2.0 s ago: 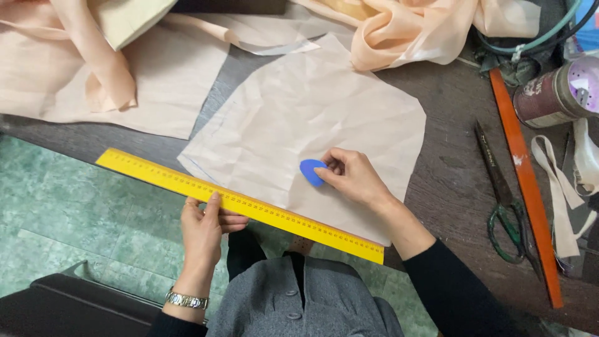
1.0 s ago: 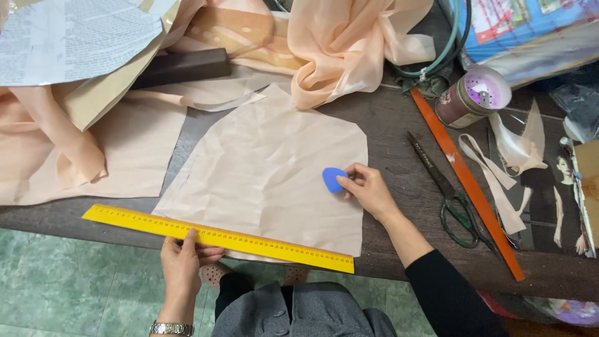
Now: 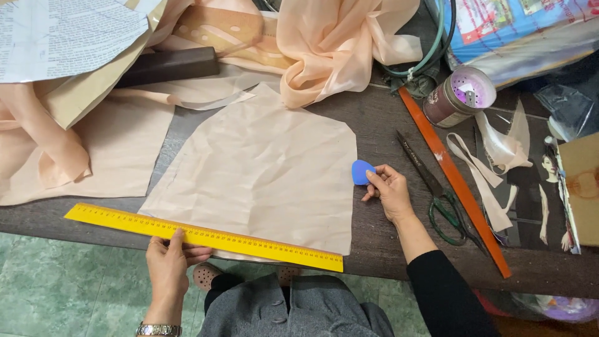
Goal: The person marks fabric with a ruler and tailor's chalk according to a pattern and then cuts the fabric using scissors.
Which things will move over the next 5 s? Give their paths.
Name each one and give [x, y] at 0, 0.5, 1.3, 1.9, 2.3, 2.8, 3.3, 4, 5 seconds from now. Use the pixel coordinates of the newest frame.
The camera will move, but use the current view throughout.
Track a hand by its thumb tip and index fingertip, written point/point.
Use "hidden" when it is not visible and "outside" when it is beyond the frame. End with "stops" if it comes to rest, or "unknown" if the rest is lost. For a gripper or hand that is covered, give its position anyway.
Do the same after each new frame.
yellow ruler: [205, 238] [205, 237] [205, 238] [203, 245] [198, 262] [193, 258] [201, 257] stops
blue tailor's chalk: [363, 172] [363, 173] [363, 173] [368, 168] [290, 158] [196, 211] [191, 224] [189, 229] [183, 229]
left hand: [180, 230]/[178, 239] [181, 230]/[179, 239] [181, 231]/[179, 238] [168, 238]/[172, 240] [158, 248]/[163, 248] [163, 243]/[166, 242] [170, 241]/[174, 241] stops
right hand: [367, 174]/[370, 175] [367, 174]/[369, 176] [366, 174]/[369, 176] [373, 170]/[374, 170] [294, 156]/[297, 155] [199, 211]/[201, 207] [195, 222]/[195, 219] [192, 226]/[193, 224] [185, 229]/[188, 229]

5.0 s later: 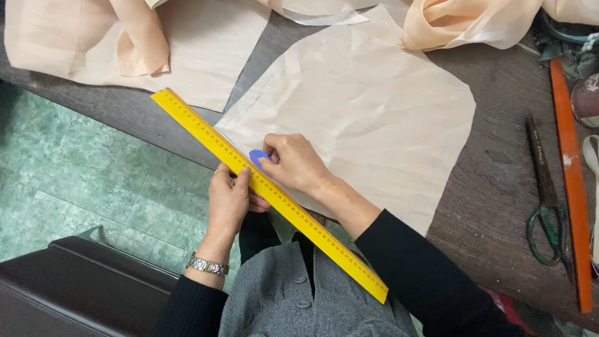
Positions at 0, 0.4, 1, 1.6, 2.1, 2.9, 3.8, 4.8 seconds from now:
yellow ruler: [269, 191] [269, 190] [274, 195] [272, 192] [274, 191] [276, 194] [281, 201] [280, 196]
blue tailor's chalk: [259, 159] [284, 178] [276, 169] [274, 170] [294, 185] [293, 180] [317, 190] [325, 200]
left hand: [246, 169]/[245, 169] [246, 168]/[245, 169] [250, 176]/[251, 175] [252, 174]/[252, 174] [253, 175]/[251, 174] [261, 180]/[259, 180] [259, 188]/[258, 186] [263, 185]/[259, 183]
right hand: [262, 160]/[264, 161] [288, 180]/[288, 181] [283, 169]/[283, 168] [282, 172]/[281, 171] [297, 183]/[297, 184] [300, 180]/[298, 179] [324, 191]/[324, 191] [326, 199]/[328, 202]

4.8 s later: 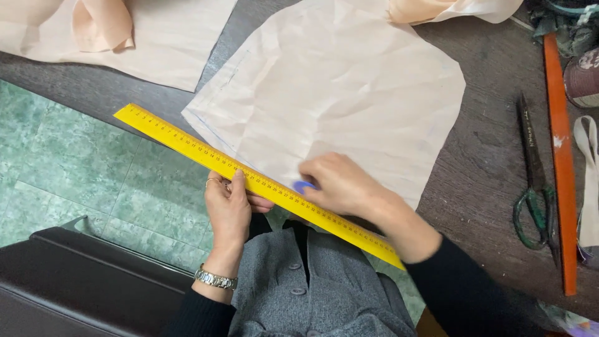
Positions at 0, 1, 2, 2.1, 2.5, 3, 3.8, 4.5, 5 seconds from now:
yellow ruler: [258, 184] [140, 127] outside outside outside outside [347, 18] [357, 34] [356, 40]
blue tailor's chalk: [304, 188] [480, 151] [368, 159] [360, 173] [319, 221] [276, 210] [256, 194] [260, 195] [264, 195]
left hand: [239, 173]/[236, 171] [64, 80]/[58, 79] outside [267, 3]/[277, 5] [265, 70]/[283, 82] [284, 134]/[294, 131] [283, 140]/[295, 133] [293, 140]/[306, 135] [294, 144]/[305, 137]
right hand: [306, 187]/[308, 189] [486, 157]/[487, 161] [367, 167]/[372, 167] [356, 180]/[361, 181] [318, 229]/[318, 229] [272, 215]/[270, 214] [251, 197]/[267, 207] [254, 198]/[270, 206] [259, 196]/[275, 205]

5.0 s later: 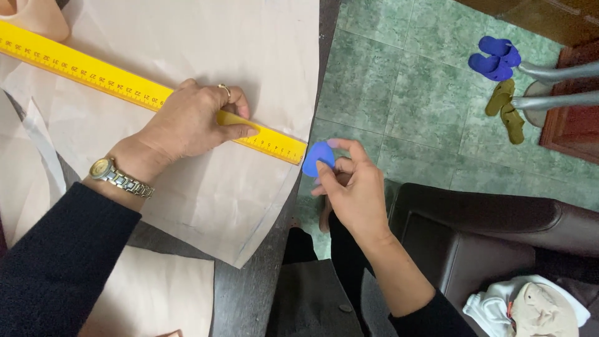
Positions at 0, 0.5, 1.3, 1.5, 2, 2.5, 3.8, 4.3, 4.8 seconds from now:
yellow ruler: [101, 75] [105, 76] [111, 78] [111, 78] [101, 93] [111, 93] [115, 93] [113, 90] [100, 104]
blue tailor's chalk: [318, 159] [318, 161] [314, 161] [314, 161] [314, 180] [312, 177] [307, 177] [291, 210] [302, 194]
left hand: [253, 137]/[243, 125] [254, 139]/[244, 126] [254, 139]/[247, 124] [253, 137]/[245, 122] [245, 145]/[236, 130] [247, 151]/[239, 136] [249, 152]/[240, 138] [244, 151]/[237, 133] [239, 167]/[233, 154]
right hand: [321, 165]/[327, 146] [321, 166]/[326, 146] [317, 167]/[322, 149] [317, 166]/[321, 149] [315, 186]/[319, 167] [316, 183]/[321, 163] [309, 183]/[314, 163] [292, 217]/[296, 196] [304, 201]/[313, 182]

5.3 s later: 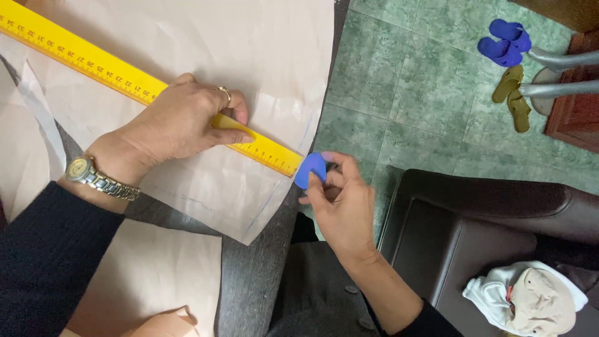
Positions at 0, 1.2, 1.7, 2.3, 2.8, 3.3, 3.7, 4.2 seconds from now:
yellow ruler: [103, 66] [86, 81] [85, 85] [87, 87] [83, 88] [70, 111] [75, 109] [75, 107]
blue tailor's chalk: [311, 171] [296, 198] [296, 195] [293, 197] [283, 212] stops
left hand: [249, 143]/[242, 128] [232, 156]/[224, 143] [233, 164]/[226, 151] [233, 163]/[227, 150] [234, 164]/[226, 150] [221, 184]/[214, 169] stops
right hand: [312, 178]/[322, 158] [295, 203]/[306, 187] [296, 199]/[306, 183] [293, 202]/[302, 184] [279, 218]/[289, 197] [284, 221]/[295, 199] stops

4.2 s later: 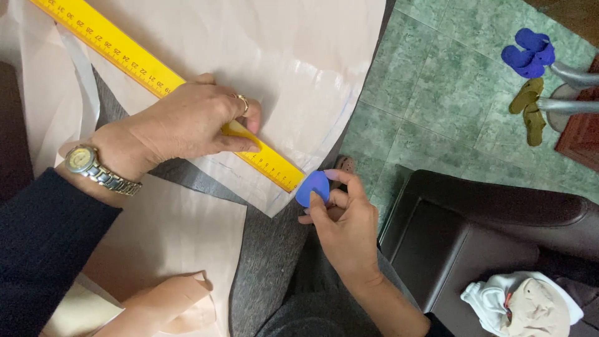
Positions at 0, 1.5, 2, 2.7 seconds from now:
yellow ruler: [119, 50] [113, 55] [101, 68] [100, 71]
blue tailor's chalk: [313, 189] [280, 227] [292, 213] [289, 213]
left hand: [251, 151]/[247, 134] [244, 152]/[239, 135] [234, 170]/[230, 156] [236, 171]/[229, 159]
right hand: [312, 195]/[323, 177] [277, 236]/[286, 216] [290, 217]/[303, 200] [288, 219]/[301, 201]

